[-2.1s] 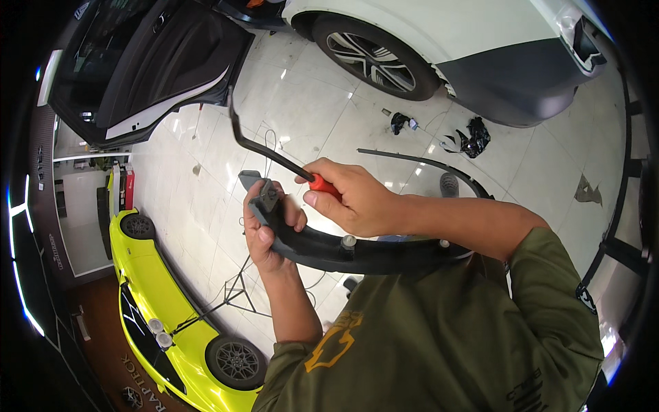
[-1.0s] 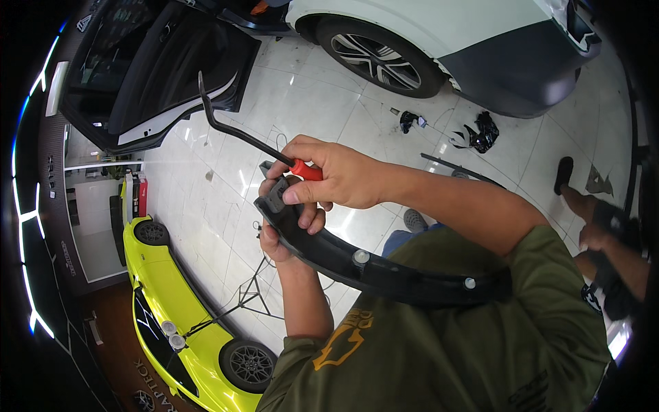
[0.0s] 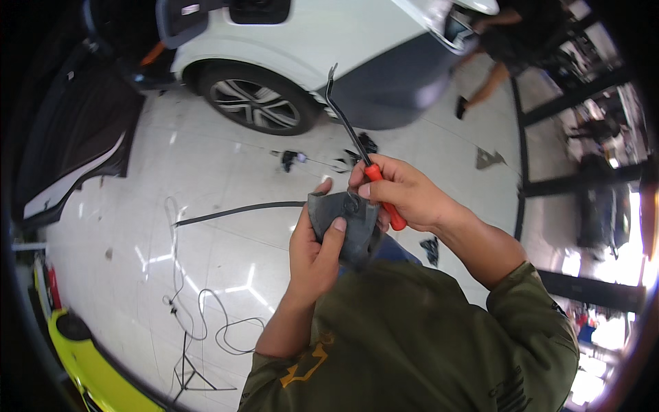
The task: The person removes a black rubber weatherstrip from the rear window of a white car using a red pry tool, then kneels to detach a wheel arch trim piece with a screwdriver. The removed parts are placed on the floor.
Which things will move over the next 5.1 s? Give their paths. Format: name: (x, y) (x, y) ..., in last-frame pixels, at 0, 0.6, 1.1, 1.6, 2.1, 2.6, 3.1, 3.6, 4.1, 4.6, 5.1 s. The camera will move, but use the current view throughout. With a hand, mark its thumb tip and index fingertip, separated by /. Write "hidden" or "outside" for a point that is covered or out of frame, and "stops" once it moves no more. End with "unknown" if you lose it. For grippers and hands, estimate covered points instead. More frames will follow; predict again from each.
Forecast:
black curved wheel arch trim: (350, 242) (443, 286) (504, 293) (512, 296) (498, 299) (497, 297) (484, 290) (471, 283) (467, 264) (459, 247) (459, 241)
red-handled metal pry tool: (364, 154) (463, 227) (528, 260) (528, 278) (513, 281) (512, 276) (498, 261) (490, 245) (486, 232) (477, 212) (479, 209)
small black plastic clip: (353, 204) (447, 262) (512, 280) hidden hidden hidden hidden hidden hidden (459, 226) (460, 222)
left hand: (340, 221)/(329, 185) (443, 270)/(440, 254) (508, 279)/(506, 274) (514, 290)/(524, 276) (495, 292)/(510, 285) (497, 289)/(510, 281) (483, 277)/(486, 270) (470, 264)/(470, 259) (466, 253)/(463, 244) (454, 233)/(457, 228) (456, 223)/(458, 222)
right hand: (362, 188)/(357, 185) (457, 257)/(451, 245) (521, 275)/(517, 267) (522, 285)/(520, 276) (508, 288)/(504, 279) (503, 286)/(502, 279) (488, 276)/(490, 269) (480, 261)/(480, 256) (474, 244)/(478, 238) (467, 227)/(471, 226) (469, 224)/(472, 223)

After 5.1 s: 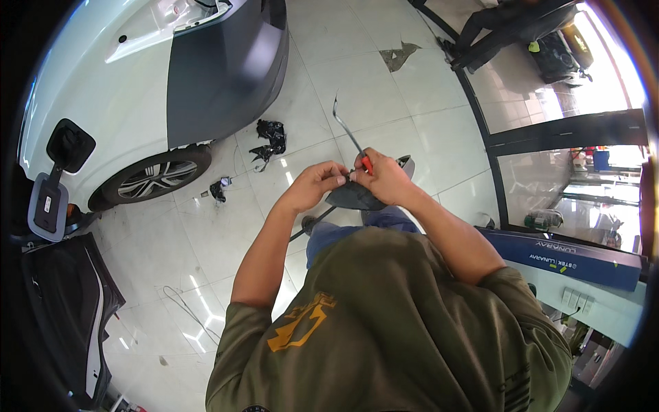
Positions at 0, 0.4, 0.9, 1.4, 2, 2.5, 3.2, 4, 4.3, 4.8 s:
black curved wheel arch trim: (358, 198) (387, 172) (408, 144) (434, 123) (460, 131) (455, 146) (409, 210) (426, 220) (424, 216) (396, 246)
red-handled metal pry tool: (359, 149) (377, 126) (405, 107) (442, 92) (471, 102) (465, 117) (432, 167) (462, 169) (447, 169) (443, 170)
small black plastic clip: (347, 177) (364, 154) (348, 119) (393, 87) hidden hidden hidden hidden hidden hidden
left hand: (344, 181)/(348, 176) (370, 165)/(361, 154) (356, 120)/(354, 115) (400, 94)/(397, 86) (453, 132)/(449, 108) (449, 144)/(446, 117) (371, 237)/(370, 215) (345, 240)/(346, 230) (340, 217)/(338, 206) (273, 222)/(277, 212)
right hand: (355, 176)/(363, 168) (376, 150)/(378, 143) (403, 127)/(402, 123) (436, 108)/(436, 104) (463, 111)/(461, 106) (457, 129)/(456, 125) (414, 180)/(417, 171) (452, 171)/(449, 164) (439, 181)/(436, 173) (437, 163)/(433, 164)

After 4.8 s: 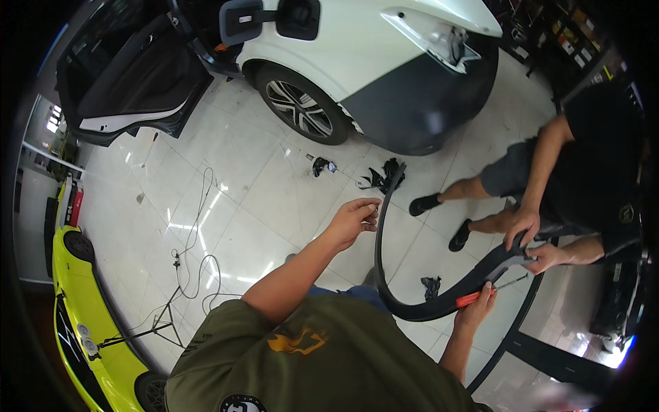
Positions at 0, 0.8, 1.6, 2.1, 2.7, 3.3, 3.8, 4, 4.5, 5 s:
black curved wheel arch trim: (410, 311) (283, 193) (227, 116) (208, 131) (171, 237) (206, 284) (338, 312) (332, 331) (322, 389) outside
red-handled metal pry tool: (488, 291) (328, 184) (254, 119) (226, 125) (199, 280) (173, 400) (213, 350) (204, 308) (258, 381) (251, 402)
small black plastic clip: hidden (177, 180) (170, 93) hidden hidden hidden hidden hidden hidden hidden
left hand: (372, 206)/(380, 206) (173, 181)/(177, 179) (168, 94)/(170, 93) (194, 100)/(195, 100) (207, 164)/(223, 157) (198, 274)/(221, 283) (366, 308)/(371, 307) (388, 303)/(385, 304) (376, 353)/(371, 356) outside
right hand: (489, 283)/(486, 282) (320, 190)/(334, 196) (246, 124)/(258, 128) (216, 132)/(220, 137) (206, 265)/(214, 272) outside (207, 341)/(206, 343) (202, 303)/(200, 304) (252, 375)/(251, 374) (247, 398)/(245, 396)

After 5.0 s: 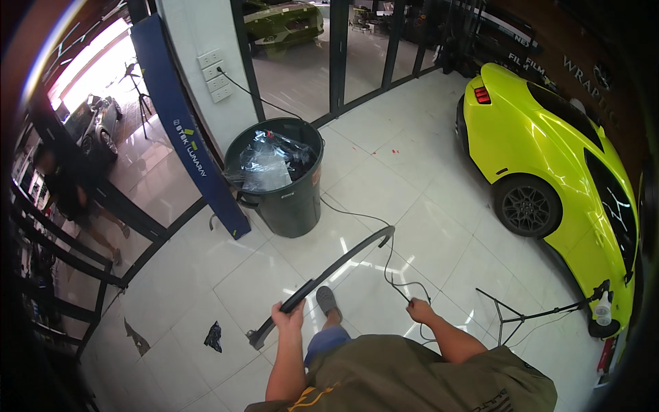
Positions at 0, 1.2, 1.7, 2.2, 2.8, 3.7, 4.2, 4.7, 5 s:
black curved wheel arch trim: (314, 283) (373, 81) (345, 93) (333, 89) (328, 90) (328, 90) hidden hidden hidden
red-handled metal pry tool: (406, 298) (461, 156) (420, 111) (397, 99) (396, 99) (362, 148) (354, 214) (353, 360) (325, 362)
left hand: (279, 301)/(288, 294) (354, 87)/(363, 89) (323, 104)/(329, 106) (310, 103)/(317, 104) (348, 114)/(346, 121) (450, 205)/(453, 204) (457, 216)/(457, 213) (454, 322)/(453, 319) (452, 370)/(455, 363)
right hand: (407, 309)/(412, 307) (458, 161)/(460, 163) (419, 114)/(422, 116) (399, 100)/(402, 102) (399, 98)/(402, 99) (366, 142)/(360, 143) (352, 210)/(348, 204) (350, 347)/(341, 340) (324, 358)/(318, 346)

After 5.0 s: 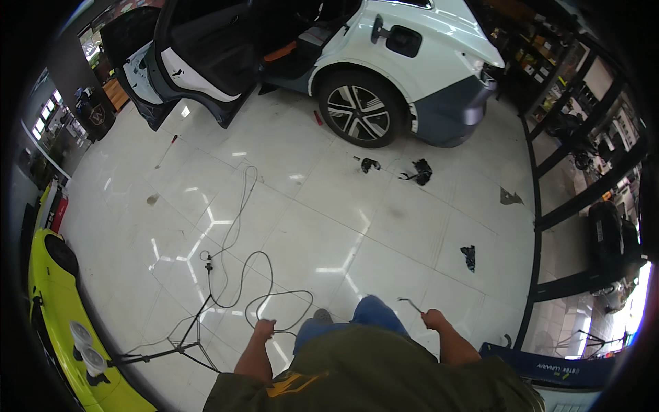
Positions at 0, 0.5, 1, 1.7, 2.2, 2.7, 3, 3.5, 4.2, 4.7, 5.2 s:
red-handled metal pry tool: (417, 308) (384, 205) (332, 108) (308, 123) (305, 136) (303, 135) (302, 128) stops
left hand: (276, 320)/(274, 327) (266, 216)/(263, 221) (247, 175)/(244, 181) (208, 67)/(203, 59) unknown
right hand: (421, 313)/(427, 319) (385, 208)/(395, 218) (334, 113)/(340, 116) (312, 125)/(317, 127) (315, 137)/(319, 138) (313, 135)/(316, 137) (298, 106)/(298, 109) (284, 113)/(283, 113) (276, 127)/(274, 126) stops

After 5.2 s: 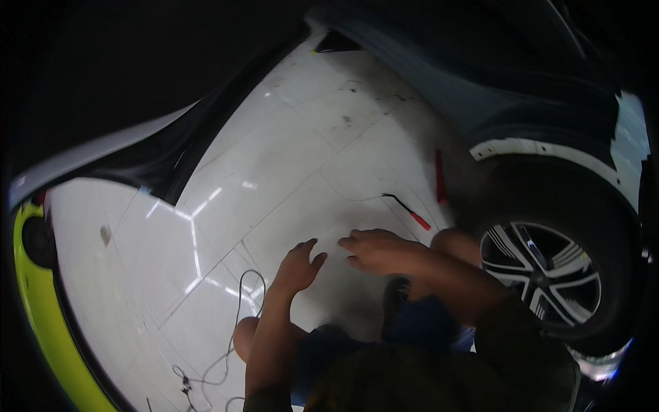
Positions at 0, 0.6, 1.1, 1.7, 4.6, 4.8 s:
left hand: (325, 255)/(314, 241) (321, 259)/(311, 245) (301, 245)/(286, 229) (290, 208)/(275, 196) (198, 192)/(181, 182) (206, 196)/(184, 177)
right hand: (353, 261)/(347, 244) (347, 262)/(345, 249) (348, 246)/(342, 229) (365, 236)/(364, 224) (344, 264)/(338, 244) (343, 251)/(336, 231)

